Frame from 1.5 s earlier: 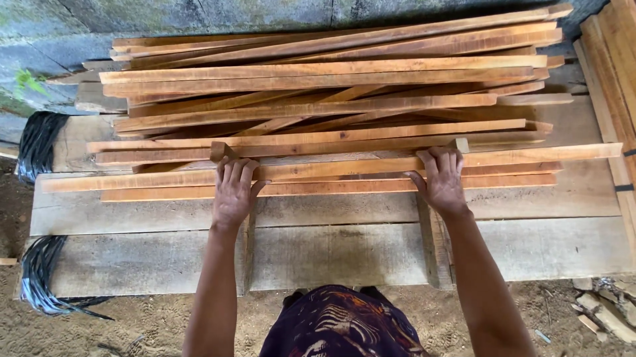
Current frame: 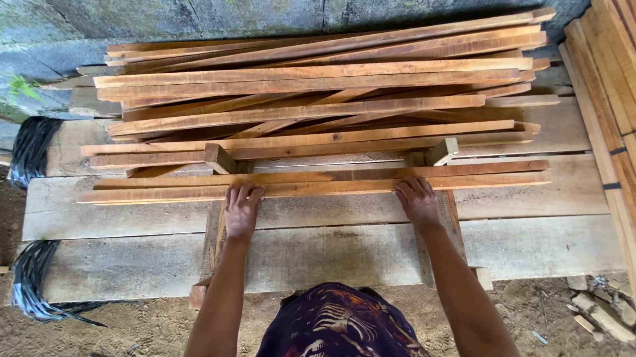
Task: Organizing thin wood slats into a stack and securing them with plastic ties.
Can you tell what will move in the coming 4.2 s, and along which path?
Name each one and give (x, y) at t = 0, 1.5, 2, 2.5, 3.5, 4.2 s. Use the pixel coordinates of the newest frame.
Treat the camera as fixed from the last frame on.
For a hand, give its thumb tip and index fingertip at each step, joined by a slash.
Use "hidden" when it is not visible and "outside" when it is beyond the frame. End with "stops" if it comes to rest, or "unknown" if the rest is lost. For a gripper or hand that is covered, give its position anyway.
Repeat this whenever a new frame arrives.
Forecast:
left hand: (261, 195)/(262, 191) (264, 203)/(258, 174) (279, 200)/(267, 175) (285, 173)/(278, 176) (264, 149)/(262, 142) (265, 156)/(259, 141)
right hand: (395, 190)/(396, 184) (395, 198)/(398, 170) (347, 194)/(357, 172) (350, 166)/(362, 174) (371, 146)/(371, 135) (363, 149)/(370, 130)

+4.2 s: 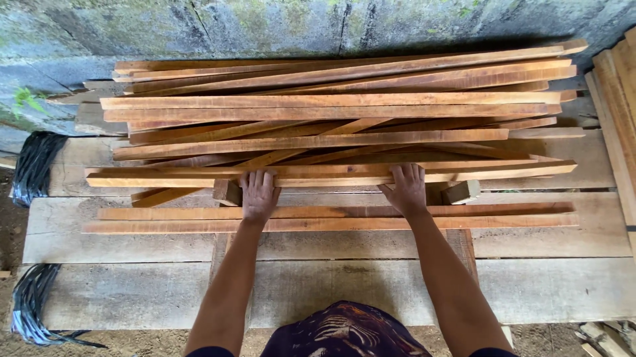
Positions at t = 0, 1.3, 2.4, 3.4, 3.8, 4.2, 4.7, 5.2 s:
long tan wood slat: (323, 171) (345, 96) stops
light orange wood slat with a knot: (332, 179) (298, 120) (346, 143) (340, 66) stops
reddish-brown wood slat: hidden hidden hidden (325, 103) (319, 126) (334, 162) (332, 220) (336, 250)
left hand: (279, 189)/(273, 175) (258, 122)/(265, 110) (281, 168)/(268, 136) (265, 117)/(262, 96) (262, 138)/(256, 121) (271, 178)/(258, 156) (269, 231)/(256, 211) (281, 259)/(270, 242)
right hand: (381, 187)/(391, 170) (408, 127)/(414, 113) (379, 159)/(390, 131) (411, 101)/(413, 85) (409, 133)/(409, 112) (403, 169)/(415, 145) (409, 227)/(417, 206) (397, 258)/(401, 242)

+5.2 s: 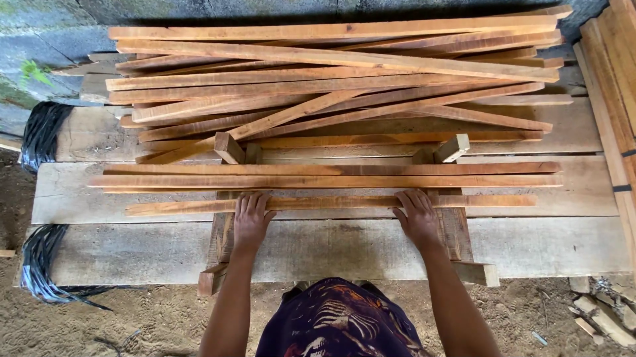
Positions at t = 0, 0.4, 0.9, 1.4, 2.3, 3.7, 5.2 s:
left hand: (279, 212)/(268, 196) (271, 212)/(268, 199) (264, 202)/(266, 195) (308, 201)/(314, 169) (256, 207)/(265, 162) (273, 209)/(277, 198) (270, 206)/(271, 164)
right hand: (391, 208)/(396, 193) (396, 210)/(403, 197) (402, 200)/(401, 197) (345, 200)/(342, 170) (397, 206)/(393, 161) (395, 202)/(395, 194) (384, 205)/(384, 164)

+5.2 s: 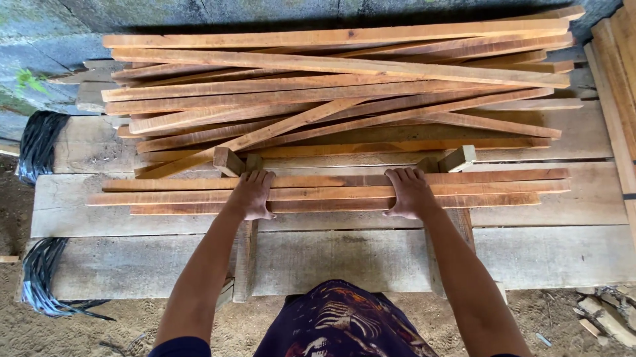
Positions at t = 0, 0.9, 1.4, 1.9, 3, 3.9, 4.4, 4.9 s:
brown wood slat: (356, 122) (356, 122) (356, 122) (348, 121) (358, 130) (356, 111) (360, 105) (338, 120)
golden wood slat: (262, 133) (262, 133) (262, 133) (262, 133) (262, 133) (238, 102) (231, 94) (229, 87)
left hand: (271, 218)/(272, 176) (306, 215)/(306, 172) (313, 187)/(304, 174) (301, 151)/(297, 147) (286, 159)/(277, 147) (271, 132)/(268, 125) (276, 134)/(269, 125) (266, 141)/(260, 121)
right hand: (386, 216)/(386, 175) (349, 208)/(360, 173) (350, 189)/(363, 173) (367, 147)/(369, 134) (368, 137)/(373, 124) (378, 123)/(380, 119) (399, 113)/(394, 100) (387, 132)/(391, 113)

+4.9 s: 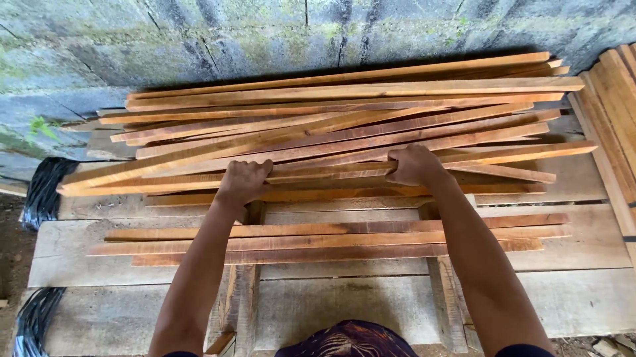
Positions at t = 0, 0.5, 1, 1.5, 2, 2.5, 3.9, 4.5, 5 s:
long tan wood slat: (354, 90) (354, 90) (332, 126) (353, 141) stops
brown wood slat: (338, 172) (332, 178) (334, 186) stops
golden wood slat: (234, 147) (274, 151) (295, 171) stops
pale yellow wood slat: hidden hidden hidden (335, 154) (329, 153) (313, 139) (340, 170) (347, 200) (343, 243)
left hand: (268, 188)/(262, 170) (257, 151)/(246, 147) (275, 159)/(271, 158) (279, 165)/(277, 158) (273, 164)/(271, 157) (270, 150)/(262, 130) (277, 192)/(260, 173) (273, 213)/(258, 198) (280, 251)/(275, 235)
right hand: (386, 179)/(389, 160) (375, 170)/(377, 158) (380, 148)/(386, 125) (377, 143)/(377, 138) (383, 150)/(390, 136) (385, 147)/(396, 130) (401, 171)/(404, 155) (403, 203)/(416, 189) (410, 249)/(411, 232)

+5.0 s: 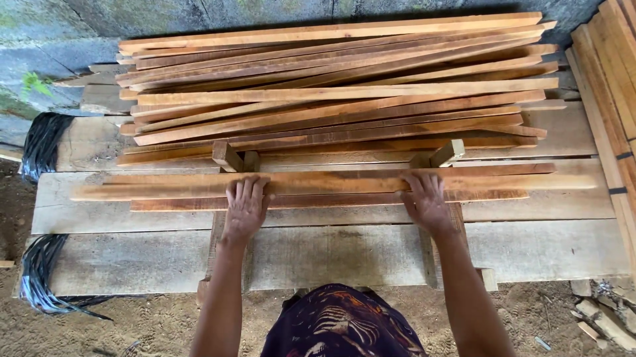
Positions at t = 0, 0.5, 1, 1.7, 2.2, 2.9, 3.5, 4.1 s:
pale yellow wood slat: (334, 185) (336, 202) (328, 201) (329, 201) (327, 206) (325, 204) stops
left hand: (273, 194)/(267, 179) (275, 213)/(269, 197) (259, 212)/(261, 196) (263, 213)/(263, 195) (269, 215)/(262, 201) (306, 216)/(297, 176) (255, 218)/(258, 178) (276, 216)/(268, 171)
right hand: (399, 190)/(401, 174) (391, 207)/(391, 193) (387, 206)/(386, 194) (385, 207)/(389, 193) (381, 208)/(386, 197) (348, 214)/(346, 174) (386, 212)/(390, 168) (366, 191)/(375, 172)

